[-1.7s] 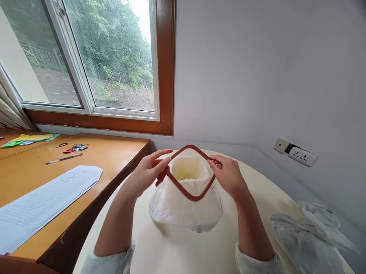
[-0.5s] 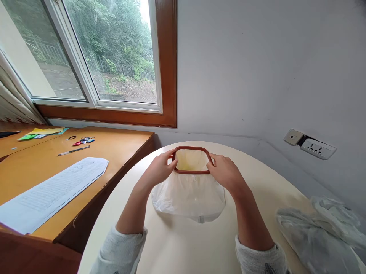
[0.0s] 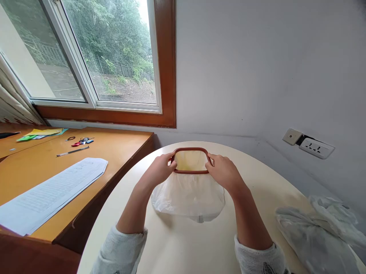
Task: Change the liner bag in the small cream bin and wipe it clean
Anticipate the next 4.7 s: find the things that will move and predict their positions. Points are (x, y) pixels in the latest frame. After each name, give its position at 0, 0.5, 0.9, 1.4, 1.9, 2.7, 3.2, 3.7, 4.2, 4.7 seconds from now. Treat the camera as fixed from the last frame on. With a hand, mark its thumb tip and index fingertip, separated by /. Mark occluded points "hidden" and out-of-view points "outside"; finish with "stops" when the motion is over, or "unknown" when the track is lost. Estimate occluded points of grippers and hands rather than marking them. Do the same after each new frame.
brown square plastic rim ring: (190, 161) (190, 167) (192, 156) (200, 158) (218, 150) (218, 151) (224, 145) (223, 149) (216, 167) (215, 167)
small cream bin: (190, 183) (189, 191) (189, 191) (189, 191) (189, 191) (190, 191) (189, 190) (197, 189) (211, 194) (211, 194)
translucent white liner bag: (189, 192) (188, 201) (187, 200) (187, 200) (187, 200) (189, 200) (191, 206) (197, 202) (208, 205) (208, 205)
left hand: (176, 163)/(181, 165) (174, 164)/(181, 163) (175, 155)/(178, 145) (171, 147)/(172, 142) (172, 157)/(173, 153) (188, 181)/(188, 184) (212, 187)/(214, 178) (201, 182)/(209, 181) (193, 174)/(198, 168) (202, 177)/(202, 176)
right hand: (213, 165)/(209, 168) (210, 165)/(211, 165) (212, 161)/(212, 155) (222, 152)/(216, 142) (239, 150)/(231, 141) (239, 150)/(233, 139) (245, 149)/(241, 137) (245, 148)/(239, 140) (232, 154)/(226, 153) (230, 152)/(227, 146)

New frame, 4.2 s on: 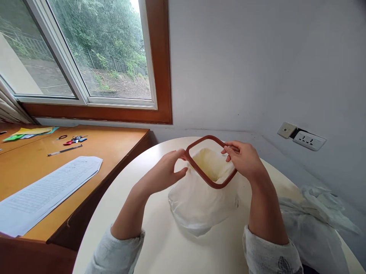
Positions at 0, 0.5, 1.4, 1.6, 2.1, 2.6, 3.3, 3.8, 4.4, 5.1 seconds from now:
brown square plastic rim ring: (211, 161) (210, 162) (207, 164) (206, 166) (206, 166) (207, 169) (206, 167) (209, 172) (217, 175) (283, 195)
small cream bin: (206, 187) (206, 187) (203, 190) (203, 191) (203, 191) (203, 193) (201, 196) (206, 206) (215, 213) (282, 237)
translucent white liner bag: (202, 198) (202, 198) (200, 202) (199, 202) (199, 203) (200, 204) (192, 205) (201, 216) (210, 224) (283, 259)
knotted white plastic bag: (315, 226) (315, 226) (315, 226) (315, 226) (315, 226) (315, 226) (315, 226) (315, 226) (265, 179) (243, 159)
left hand: (187, 169)/(192, 163) (196, 172)/(196, 170) (195, 173)/(195, 174) (194, 173)/(194, 175) (195, 174)/(197, 178) (196, 177)/(198, 180) (186, 166)/(188, 157) (201, 193)/(200, 186) (219, 201)/(211, 201) (307, 233)/(296, 240)
right hand: (227, 148)/(221, 147) (225, 146)/(222, 140) (223, 155)/(213, 148) (223, 158)/(213, 153) (224, 156)/(214, 151) (220, 158)/(208, 151) (210, 179)/(208, 171) (250, 211)/(242, 190) (264, 190)/(287, 179) outside

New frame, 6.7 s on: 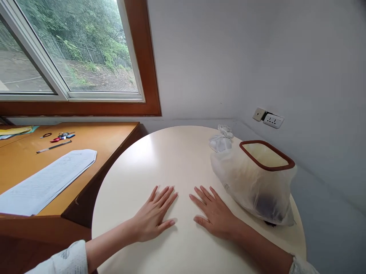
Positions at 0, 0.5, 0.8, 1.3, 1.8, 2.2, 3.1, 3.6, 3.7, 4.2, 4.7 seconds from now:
brown square plastic rim ring: (266, 155) (266, 155) (266, 155) (266, 155) (266, 155) (266, 155) (265, 156) (232, 166) (226, 168) (209, 170) (200, 167)
small cream bin: (259, 180) (259, 180) (259, 180) (259, 180) (259, 180) (259, 180) (256, 180) (229, 197) (224, 200) (206, 198) (196, 196)
translucent white liner bag: (254, 185) (254, 185) (254, 185) (254, 185) (254, 185) (254, 185) (244, 183) (217, 201) (212, 203) (201, 202) (194, 202)

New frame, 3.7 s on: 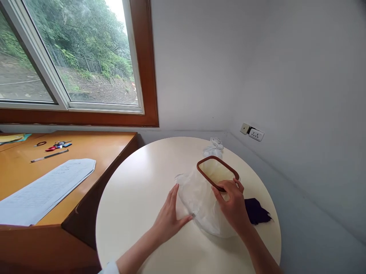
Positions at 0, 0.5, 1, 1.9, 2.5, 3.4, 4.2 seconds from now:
brown square plastic rim ring: (218, 174) (205, 175) (197, 173) (219, 159) (238, 167) (226, 177) (207, 180)
small cream bin: (216, 197) (203, 197) (195, 195) (200, 194) (207, 192) (223, 184) (231, 180)
translucent white liner bag: (207, 202) (198, 201) (193, 201) (201, 202) (205, 199) (222, 189) (229, 188)
left hand: (190, 214)/(179, 184) (205, 202)/(181, 173) (200, 200)/(178, 172) (201, 204)/(178, 174) (202, 207)/(189, 177) (213, 192)/(206, 172) (190, 181)/(194, 183)
right hand: (215, 187)/(217, 191) (200, 192)/(202, 196) (198, 187)/(196, 190) (215, 180)/(214, 180) (229, 184)/(228, 181) (217, 199)/(214, 195) (205, 203)/(201, 200)

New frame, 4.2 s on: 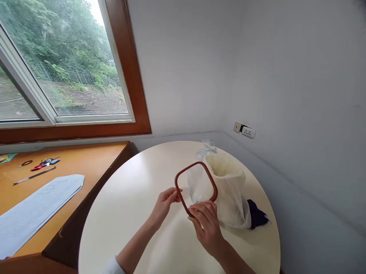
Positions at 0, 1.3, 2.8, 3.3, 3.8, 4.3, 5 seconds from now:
brown square plastic rim ring: (196, 188) (132, 211) (133, 214) stops
translucent white liner bag: (223, 193) (223, 193) (223, 193) (219, 182) (214, 171) (217, 160) (212, 139)
left hand: (178, 191)/(184, 192) (122, 210)/(125, 214) (184, 186)/(182, 189) unknown
right hand: (194, 215)/(189, 212) (188, 226)/(177, 231) (252, 177)/(246, 174) unknown

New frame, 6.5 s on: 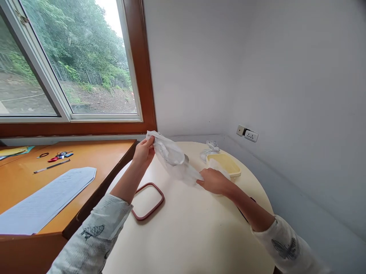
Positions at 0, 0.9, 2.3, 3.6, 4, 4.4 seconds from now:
translucent white liner bag: (176, 161) (191, 188) (176, 183) (144, 169) (144, 172) (138, 176)
left hand: (155, 135)/(155, 137) (196, 197)/(197, 164) (145, 177)/(152, 170) (132, 183)/(130, 180) (131, 189)/(129, 172) (156, 209)/(154, 205)
right hand: (199, 181)/(202, 185) (198, 181)/(200, 186) (213, 191)/(210, 188) (203, 203)/(202, 204) (202, 204)/(201, 205) (201, 206)/(200, 208)

